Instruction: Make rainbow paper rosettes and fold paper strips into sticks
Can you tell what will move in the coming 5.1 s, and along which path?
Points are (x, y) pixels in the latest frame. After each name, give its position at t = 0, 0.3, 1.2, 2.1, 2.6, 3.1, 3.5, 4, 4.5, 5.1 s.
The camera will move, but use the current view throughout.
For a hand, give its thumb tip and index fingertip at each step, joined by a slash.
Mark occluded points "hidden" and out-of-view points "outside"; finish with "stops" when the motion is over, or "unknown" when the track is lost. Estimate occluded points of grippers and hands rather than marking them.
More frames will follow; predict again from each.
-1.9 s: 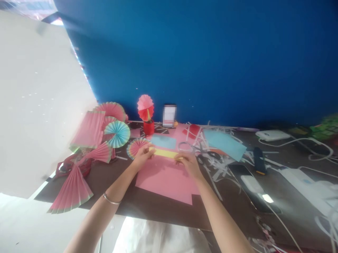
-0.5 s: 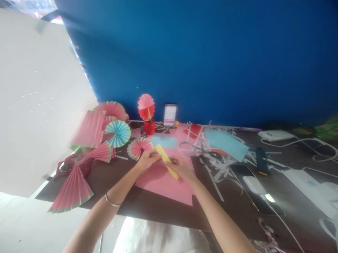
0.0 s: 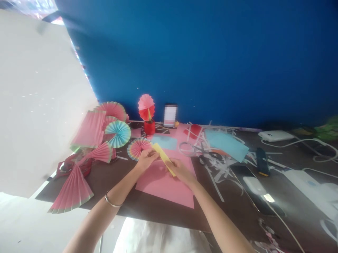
yellow paper strip: (165, 159) (164, 156) (163, 156) (159, 159) (160, 159) (159, 160) (159, 158) (157, 155) (157, 155) (157, 152)
left hand: (160, 154)/(160, 152) (161, 154)/(161, 152) (161, 153)/(162, 154) (157, 148)/(160, 150) (153, 145)/(158, 149) (150, 143)/(155, 145) (158, 149)/(160, 148) (159, 151)/(160, 150) (157, 149)/(159, 149) (162, 156)/(161, 152)
right hand: (165, 160)/(166, 168) (165, 160)/(169, 168) (165, 159)/(168, 168) (163, 161)/(166, 172) (164, 163)/(167, 170) (164, 161)/(162, 169) (166, 159)/(167, 171) (167, 159)/(168, 170) (167, 159)/(167, 168) (166, 160)/(166, 158)

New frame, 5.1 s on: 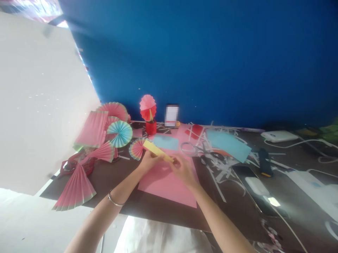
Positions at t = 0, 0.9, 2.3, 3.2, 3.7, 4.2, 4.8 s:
yellow paper strip: (158, 151) (162, 155) (171, 159) (171, 158) (169, 157) (172, 158) (171, 158)
left hand: (163, 156)/(163, 151) (164, 156)/(164, 157) (165, 160)/(165, 161) (164, 165)/(171, 158) (169, 173)/(174, 161) (172, 177)/(172, 160) (172, 178)/(171, 158)
right hand: (168, 159)/(168, 158) (173, 158)/(170, 154) (184, 151)/(182, 150) (182, 153)/(180, 154) (174, 163)/(169, 157) (174, 173)/(170, 161) (172, 176)/(170, 162)

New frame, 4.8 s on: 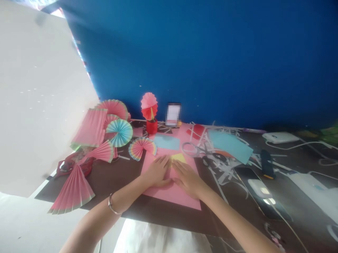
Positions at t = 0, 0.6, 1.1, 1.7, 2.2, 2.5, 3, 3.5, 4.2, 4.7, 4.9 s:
yellow paper strip: (173, 159) (172, 161) (170, 155) (170, 155) (170, 155) (172, 156) (171, 157) (174, 160) (173, 171) (169, 177) (168, 177)
left hand: (174, 180)/(173, 159) (174, 183)/(171, 158) (175, 172)/(174, 160) (172, 173)/(167, 157) (172, 176)/(162, 158) (173, 177)/(164, 158) (170, 169)/(162, 155) (165, 153)/(165, 157) (168, 158)/(168, 158) (171, 162)/(172, 160) (171, 163)/(170, 159)
right hand: (174, 177)/(171, 162) (180, 177)/(175, 164) (178, 170)/(177, 160) (178, 166)/(175, 159) (186, 163)/(182, 160) (189, 159)/(185, 153) (180, 153)/(178, 156) (179, 158)/(177, 160) (174, 160)/(174, 163) (176, 157)/(173, 155) (176, 157)/(175, 158)

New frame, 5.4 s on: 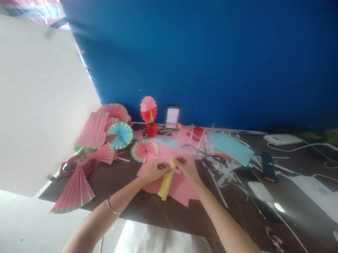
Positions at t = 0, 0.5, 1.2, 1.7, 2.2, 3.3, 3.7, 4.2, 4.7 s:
yellow paper strip: (167, 181) (167, 179) (167, 180) (167, 170) (166, 163) (161, 159) stops
left hand: (171, 168)/(171, 169) (171, 167)/(170, 169) (172, 169)/(172, 167) (168, 161)/(168, 162) (162, 155)/(162, 155) (160, 153)/(163, 155) (156, 149)/(157, 149) (152, 146)/(156, 149) (162, 155)/(163, 155)
right hand: (174, 159)/(175, 161) (175, 158)/(176, 159) (174, 158)/(174, 157) (172, 159)/(171, 156) (166, 164)/(166, 166) (169, 162)/(170, 168) (170, 162)/(171, 169) (174, 162)/(177, 170) (171, 164)/(172, 171)

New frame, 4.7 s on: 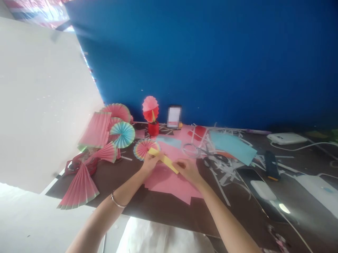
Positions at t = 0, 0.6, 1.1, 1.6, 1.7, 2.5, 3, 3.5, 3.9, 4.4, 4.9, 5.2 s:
yellow paper strip: (164, 160) (165, 158) (164, 155) (167, 149) (167, 149) (167, 148) (169, 148) (168, 149) (168, 148) (174, 152) (175, 158) (174, 160)
left hand: (164, 154)/(165, 154) (156, 146)/(160, 148) (164, 153)/(165, 152) (167, 157)/(171, 158) (168, 158)/(172, 157) (168, 160)/(166, 158) (169, 162)/(167, 158) (169, 162)/(169, 160) (169, 162)/(171, 159) (171, 164)/(170, 160) (168, 159)/(166, 154) (167, 159)/(166, 153)
right hand: (173, 162)/(174, 169) (174, 160)/(174, 167) (176, 158)/(175, 165) (173, 159)/(171, 165) (173, 159)/(170, 164) (173, 159)/(170, 160) (174, 160)/(172, 160) (173, 160)/(171, 160) (173, 159)/(172, 160) (178, 158)/(175, 149) (175, 163)/(170, 163) (175, 162)/(170, 162)

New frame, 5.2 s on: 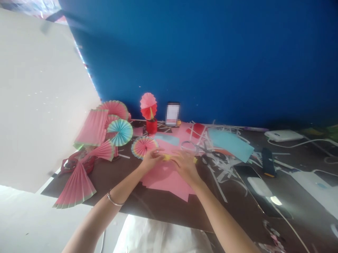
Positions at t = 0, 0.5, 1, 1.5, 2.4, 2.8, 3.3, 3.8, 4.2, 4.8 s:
yellow paper strip: (172, 157) (172, 157) (171, 159) (170, 158) (169, 155) (169, 152) (169, 152) (171, 154) (169, 153) (166, 149)
left hand: (165, 156)/(164, 150) (164, 155)/(163, 151) (165, 157)/(166, 153) (164, 155)/(165, 153) (160, 151)/(159, 149) (160, 153)/(160, 150) (159, 151)/(161, 150) (161, 155)/(165, 152) (158, 153)/(164, 151) (158, 149)/(160, 151)
right hand: (173, 159)/(168, 159) (173, 159)/(167, 156) (173, 157)/(172, 160) (172, 159)/(170, 160) (178, 156)/(177, 153) (178, 155)/(180, 157) (180, 154)/(179, 156) (180, 155)/(180, 158) (180, 155)/(181, 160) (177, 157)/(176, 160)

